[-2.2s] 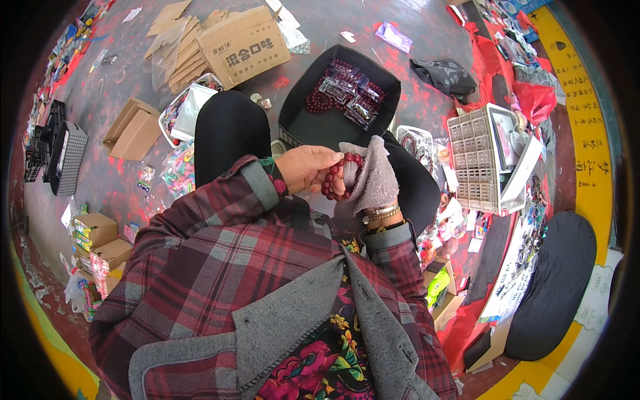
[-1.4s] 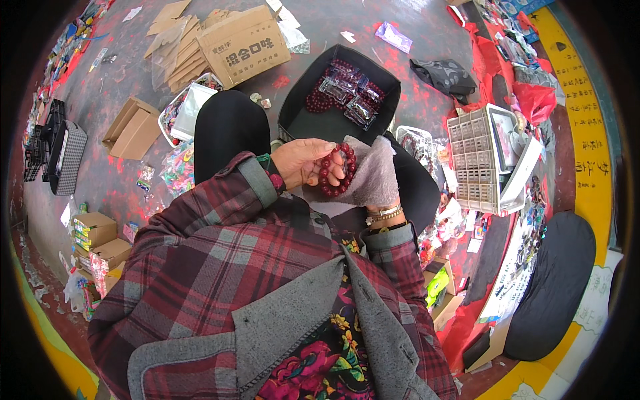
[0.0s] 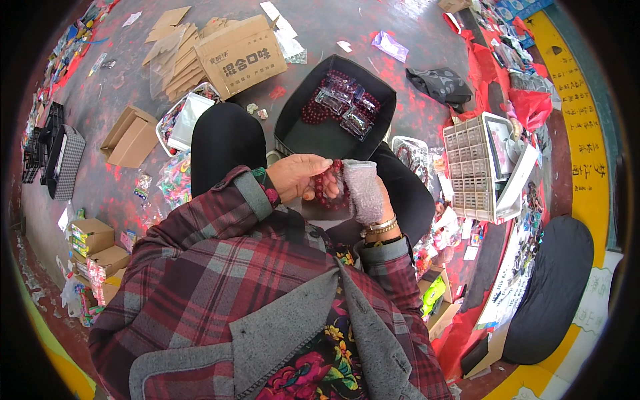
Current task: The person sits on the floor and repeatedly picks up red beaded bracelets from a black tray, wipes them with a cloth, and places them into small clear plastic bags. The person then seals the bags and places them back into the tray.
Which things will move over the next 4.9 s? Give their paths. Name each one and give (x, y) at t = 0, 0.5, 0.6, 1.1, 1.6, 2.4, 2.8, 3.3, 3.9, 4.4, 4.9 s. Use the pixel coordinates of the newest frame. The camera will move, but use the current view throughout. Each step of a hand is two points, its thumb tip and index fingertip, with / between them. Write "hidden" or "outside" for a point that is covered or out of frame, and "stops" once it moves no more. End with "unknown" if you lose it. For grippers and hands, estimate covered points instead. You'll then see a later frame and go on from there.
red beaded bracelet: (331, 184) (333, 184) (329, 182) (333, 174) (338, 182) (286, 145) (316, 179) (343, 186) (327, 186) (322, 187) (329, 188)
grey-pink wiping cloth: (361, 191) (366, 189) (361, 188) (368, 187) (366, 185) (330, 174) stops
left hand: (325, 159)/(331, 176) (326, 160)/(333, 175) (325, 159)/(332, 174) (316, 149)/(330, 164) (322, 159)/(333, 173) (276, 120)/(292, 134) (317, 155)/(312, 186) (207, 101)/(215, 109) (187, 150)/(186, 153) (190, 143)/(189, 154) (190, 135)/(186, 137)
right hand: (361, 166)/(341, 168) (364, 161)/(345, 160) (354, 169)/(343, 163) (379, 155)/(347, 156) (360, 163)/(350, 158) (335, 167)/(333, 156) (321, 179)/(313, 148) (349, 178)/(344, 161) (339, 173)/(331, 168) stops

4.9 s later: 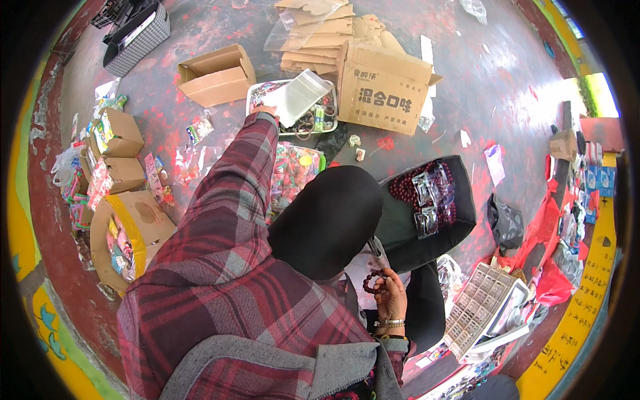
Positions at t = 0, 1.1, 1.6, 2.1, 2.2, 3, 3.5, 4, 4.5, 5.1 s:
red beaded bracelet: (376, 282) (375, 284) (374, 284) (374, 285) (374, 285) (374, 284) (373, 284) (381, 282) (395, 307) (411, 321)
small clear plastic bag: hidden hidden hidden hidden hidden (295, 103) (296, 107) (345, 140) (418, 299) (420, 289)
left hand: (278, 112)/(271, 110) (273, 113)/(272, 119) (276, 112)/(278, 113) (280, 116)/(282, 118) (278, 116)/(281, 118) (277, 121)/(279, 117) (278, 118)/(280, 117) (318, 127)/(323, 121) (412, 303)/(422, 304) (405, 262)/(405, 259)

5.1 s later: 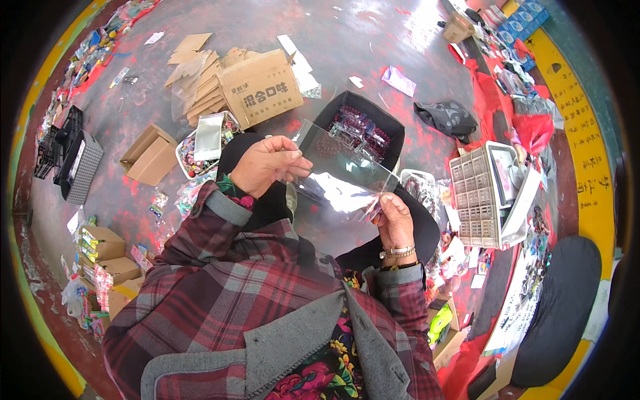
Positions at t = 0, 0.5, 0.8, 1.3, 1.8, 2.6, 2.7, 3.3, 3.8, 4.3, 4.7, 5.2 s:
red beaded bracelet: (376, 214) (375, 210) (371, 203) (364, 190) (355, 175) (356, 197) (356, 197) (362, 193) (360, 186) (358, 186) (360, 185) (375, 192)
small clear plastic bag: (342, 172) (345, 175) (346, 177) (334, 177) (329, 185) (335, 201) (336, 204) (339, 201) (336, 207) (335, 216) (334, 214) (336, 221)
left hand: (294, 151)/(297, 152) (292, 151)/(295, 153) (297, 157)/(296, 162) (307, 160)/(307, 167) (331, 169)/(334, 180) (333, 185)/(340, 172) (333, 182)/(338, 178) (334, 184)/(341, 184) (337, 198)/(338, 197) (325, 195)/(333, 191) (328, 193)/(336, 187) (332, 210)/(339, 208)
right hand: (384, 198)/(378, 197) (387, 194)/(378, 195) (387, 195)/(379, 194) (374, 194)/(380, 181) (336, 201)/(342, 181) (375, 199)/(361, 201) (377, 196)/(364, 196) (371, 199)/(365, 196) (356, 204)/(354, 201) (351, 205)/(351, 202) (352, 205)/(352, 201) (398, 194)/(390, 176)

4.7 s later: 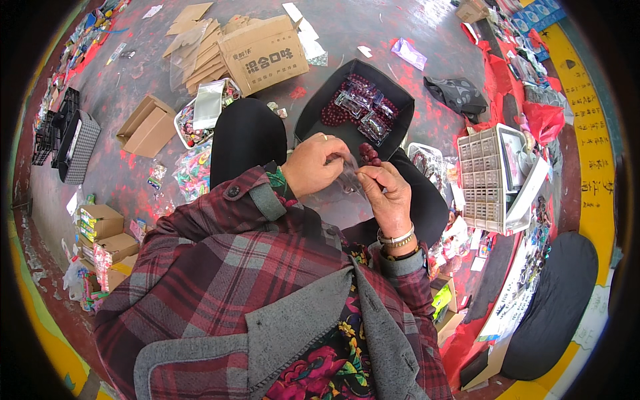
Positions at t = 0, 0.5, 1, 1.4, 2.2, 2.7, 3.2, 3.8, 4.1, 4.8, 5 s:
red beaded bracelet: (370, 156) (385, 164) (377, 165) (379, 172) (394, 193) (377, 190) (361, 198) (367, 208) (366, 203) (401, 173) (393, 184)
small clear plastic bag: (341, 186) (342, 193) (356, 196) (351, 206) (344, 171) (348, 198) (345, 207) (336, 218) (337, 217) (348, 183) (348, 184)
left hand: (335, 163)/(344, 157) (338, 182)/(346, 180) (344, 182)/(354, 183) (344, 191)/(355, 192) (331, 157)/(334, 156) (347, 185)/(355, 185) (345, 192)/(352, 191) (343, 206)/(351, 206) (338, 201)/(345, 201) (333, 162)/(334, 160) (337, 160)/(335, 159)
right hand: (360, 177)/(361, 173) (411, 168)/(402, 148) (403, 169)/(395, 145) (404, 163)/(396, 148) (410, 180)/(400, 167) (381, 180)/(376, 170) (364, 203)/(364, 186) (362, 222)/(350, 202) (361, 208)/(355, 202) (418, 179)/(413, 168) (403, 188)/(401, 171)

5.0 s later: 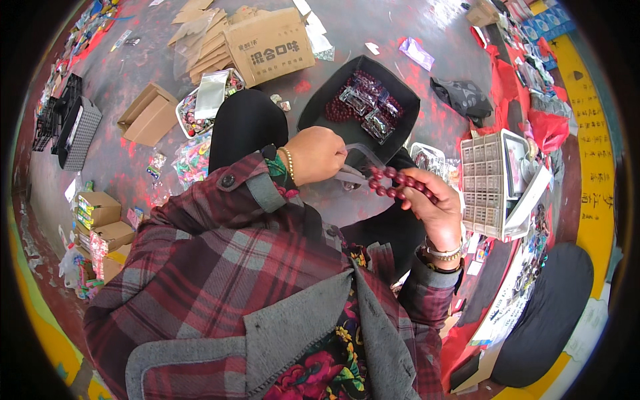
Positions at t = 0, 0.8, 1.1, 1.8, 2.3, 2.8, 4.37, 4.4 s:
red beaded bracelet: (396, 184) (360, 187) (361, 188) (356, 181) (350, 185) (365, 168) (358, 161) (358, 161)
small clear plastic bag: (350, 181) (345, 200) (350, 193) (349, 189) (346, 182) (359, 145) (352, 143) (353, 143)
left hand: (340, 157)/(338, 155) (353, 179)/(350, 178) (352, 176)/(350, 175) (359, 164)/(356, 171) (358, 151)/(369, 164) (335, 100)/(364, 117) (350, 130)/(363, 139) (349, 130)/(363, 139)
right hand: (406, 189)/(405, 171) (369, 184)/(370, 177) (369, 194)/(371, 185) (370, 184)/(366, 174) (372, 183)/(372, 176) (408, 171)/(387, 159) (378, 176)/(380, 170) (380, 174)/(380, 169)

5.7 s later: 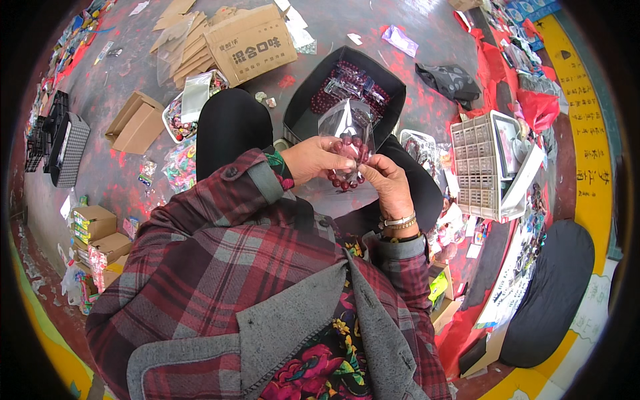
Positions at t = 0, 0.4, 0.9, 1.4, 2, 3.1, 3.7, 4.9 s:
red beaded bracelet: (347, 163) (352, 160) (350, 164) (348, 162) (350, 161) hidden hidden (325, 139)
small clear plastic bag: (346, 143) (356, 141) (348, 144) (347, 145) (353, 142) (354, 170) (368, 167) (324, 128)
left hand: (349, 158)/(357, 152) (341, 142)/(348, 137) (343, 156)/(351, 147) (340, 144)/(343, 140) (330, 115)/(345, 122) (358, 157)/(370, 155) (359, 158)/(372, 152) (304, 102)/(324, 104)
right hand: (363, 166)/(363, 160) (372, 160)/(367, 156) (367, 164)/(368, 158) (375, 160)/(370, 155) (381, 162)/(377, 160) (367, 158)/(364, 144) (372, 155)/(375, 153) (373, 180)/(370, 176)

